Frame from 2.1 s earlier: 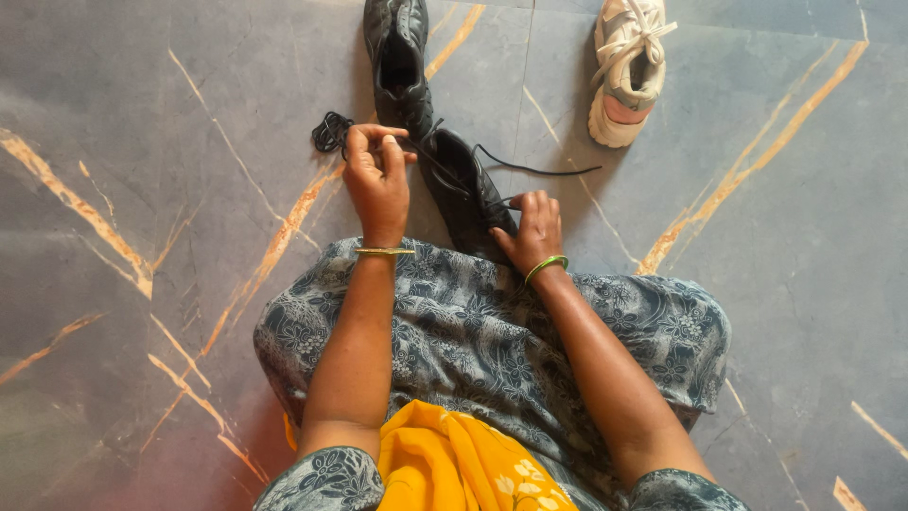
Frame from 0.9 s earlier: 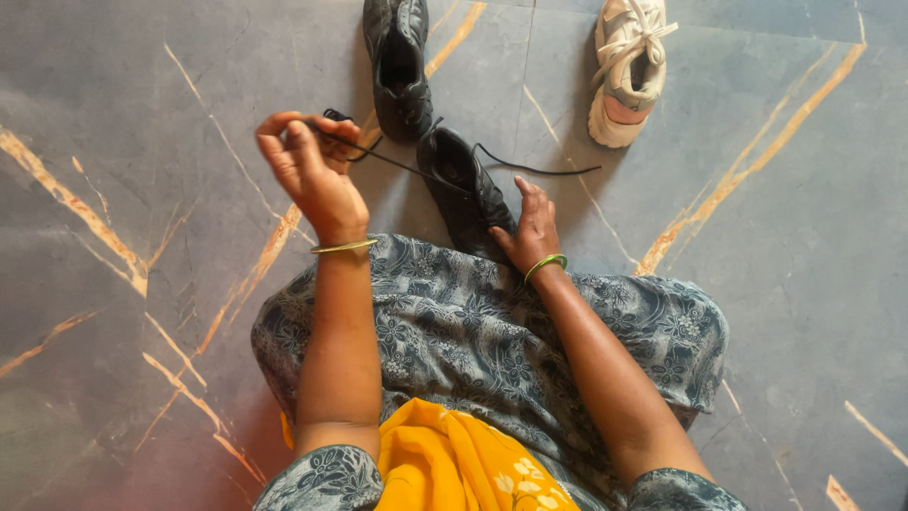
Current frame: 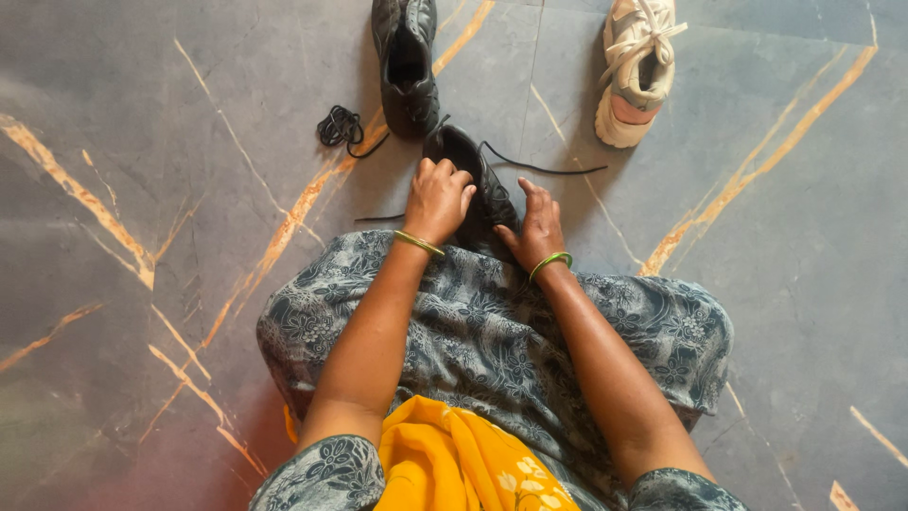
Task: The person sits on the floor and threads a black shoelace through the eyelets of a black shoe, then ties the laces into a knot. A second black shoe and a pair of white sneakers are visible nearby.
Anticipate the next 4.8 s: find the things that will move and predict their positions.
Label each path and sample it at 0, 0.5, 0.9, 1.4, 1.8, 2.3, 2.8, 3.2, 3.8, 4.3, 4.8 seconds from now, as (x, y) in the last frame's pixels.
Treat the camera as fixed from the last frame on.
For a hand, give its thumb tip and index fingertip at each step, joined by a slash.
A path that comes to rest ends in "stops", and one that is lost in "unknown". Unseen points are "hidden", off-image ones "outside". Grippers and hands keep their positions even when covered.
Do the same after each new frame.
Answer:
black shoelace: (480, 185) (479, 182) (462, 179) (457, 176) (458, 175) (462, 170) (481, 184) (479, 183) (486, 175) (490, 173) (490, 168)
left hand: (474, 189)/(468, 182) (469, 175)/(461, 174) (440, 142)/(432, 145) (425, 130)/(418, 135) (425, 127)/(418, 132) (440, 136)/(431, 120) (474, 179)/(468, 174) (470, 186)/(466, 179) (479, 189)/(476, 175) (478, 185)/(479, 172) (466, 184)/(476, 164)

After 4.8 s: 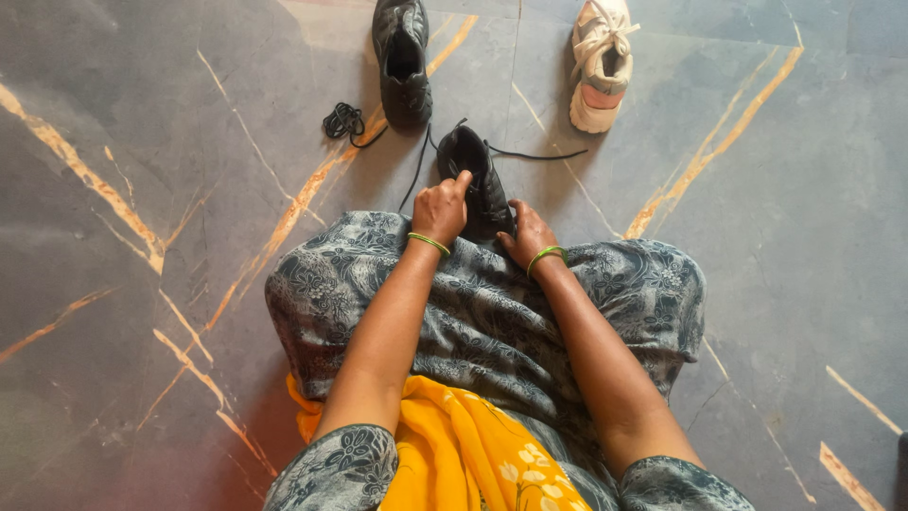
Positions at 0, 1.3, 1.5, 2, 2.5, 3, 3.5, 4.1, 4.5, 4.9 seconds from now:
black shoe: (481, 183) (476, 189) (476, 190) (488, 187) (484, 186) (501, 182) stops
black shoelace: (478, 179) (460, 177) (442, 170) (454, 164) (452, 152) (517, 133) (516, 134) (535, 143) (540, 137) (536, 130)
left hand: (457, 195)/(466, 176) (437, 171)/(430, 163) (409, 161)/(404, 155) (369, 148)/(362, 141) (365, 122)/(358, 119) (500, 132)/(491, 97) (509, 140)/(500, 105) (536, 165)/(528, 155) (508, 138)/(510, 131) (488, 121)/(496, 108)
right hand: (501, 236)/(513, 200) (504, 233)/(524, 213) (506, 231)/(526, 216) (514, 225)/(533, 214) (514, 224)/(533, 207) (536, 162)/(531, 155) (515, 153)/(513, 138) (543, 138)/(541, 125) (565, 131)/(561, 120) (586, 129)/(587, 116)

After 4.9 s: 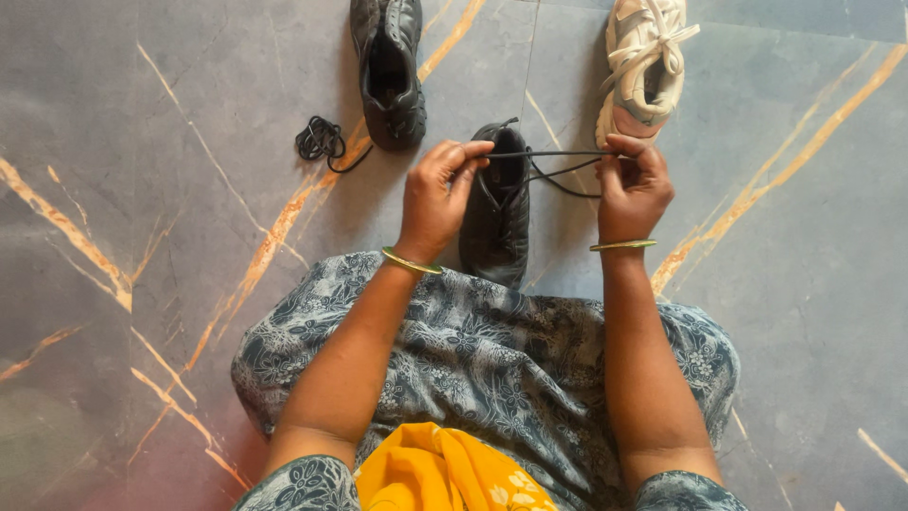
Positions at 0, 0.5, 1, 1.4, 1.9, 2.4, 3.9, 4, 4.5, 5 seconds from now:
black shoelace: (541, 165) (502, 186) (504, 184) (504, 182) (501, 199) (498, 204) (489, 204) (486, 209) (490, 203) (491, 204)
left hand: (477, 162)/(488, 146) (499, 192)/(494, 179) (502, 188)/(497, 182) (500, 191)/(492, 181) (495, 227)/(490, 194) (495, 227)/(488, 195) (481, 216)/(473, 206) (473, 215)/(465, 206) (468, 215)/(460, 190) (484, 219)/(477, 203)
right hand: (608, 154)/(610, 140) (507, 192)/(508, 176) (511, 189)/(513, 182) (510, 187)/(514, 181) (511, 200)/(509, 194) (506, 211)/(504, 203) (507, 220)/(498, 196) (506, 220)/(497, 195) (507, 220)/(498, 187) (509, 220)/(502, 186)

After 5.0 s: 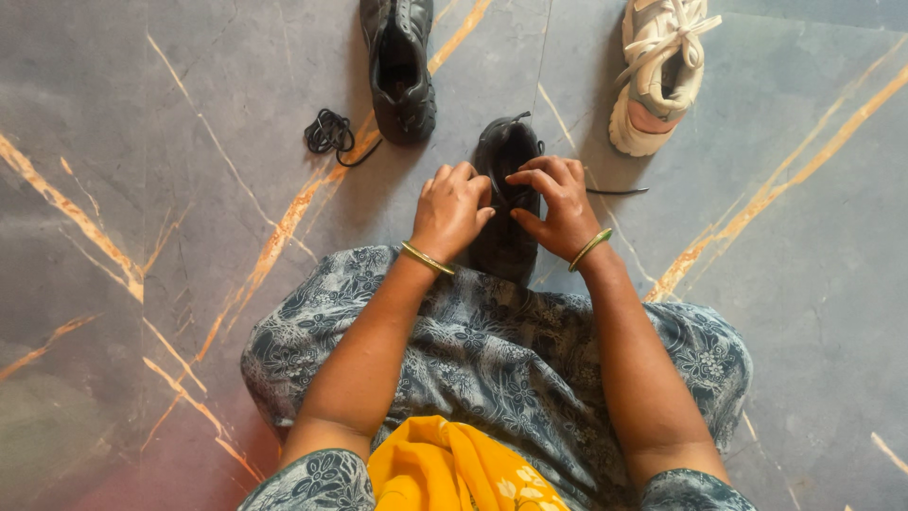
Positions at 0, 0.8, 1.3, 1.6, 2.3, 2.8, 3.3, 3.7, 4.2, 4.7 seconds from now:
left hand: (491, 213)/(485, 197) (491, 215)/(483, 192) (490, 213)/(483, 199) (465, 195)/(456, 181) (497, 212)/(487, 200) (464, 198)/(456, 186) (495, 220)/(486, 195) (494, 217)/(487, 202) (464, 199)/(455, 186) (472, 203)/(467, 180)
right hand: (517, 215)/(512, 180) (517, 215)/(513, 181) (517, 215)/(513, 182) (517, 215)/(512, 182) (518, 215)/(513, 179) (517, 218)/(521, 159) stops

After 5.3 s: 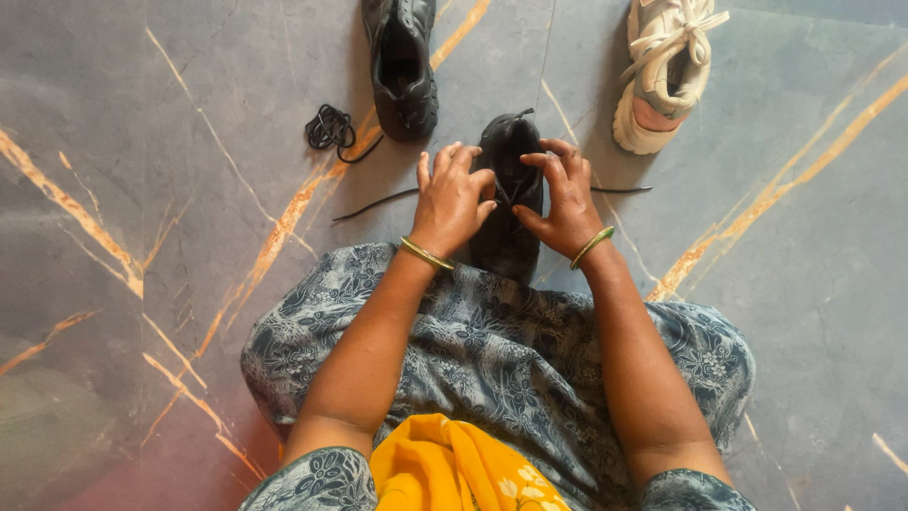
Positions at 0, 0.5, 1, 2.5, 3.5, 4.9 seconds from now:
black shoelace: (504, 194) (504, 192) (512, 185) (427, 147) (522, 185) (515, 204)
left hand: (492, 207)/(485, 194) (487, 194)/(488, 174) (513, 197)/(510, 168) (330, 92)/(322, 71) (507, 193)/(515, 181) (506, 201)/(500, 198)
right hand: (519, 213)/(526, 159) (522, 213)/(517, 169) (519, 203)/(528, 180) (513, 210)/(519, 192) (523, 204)/(529, 187) (521, 209)/(533, 176)

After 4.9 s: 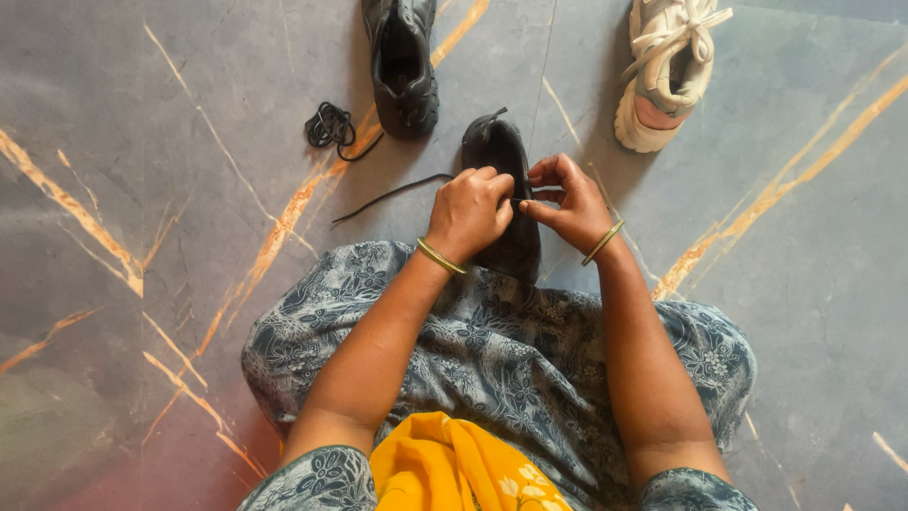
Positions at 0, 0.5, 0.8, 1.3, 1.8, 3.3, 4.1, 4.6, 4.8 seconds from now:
black shoelace: (518, 202) (520, 202) (519, 202) (526, 203) (523, 201) (524, 203) (540, 199) (525, 205) (529, 204)
right hand: (524, 206)/(536, 174) (523, 207)/(534, 174) (524, 209)/(534, 174) (536, 210)/(536, 181) (527, 208)/(532, 196) (531, 212)/(536, 198) (567, 198)/(576, 180) (533, 214)/(538, 200) (542, 208)/(548, 197)

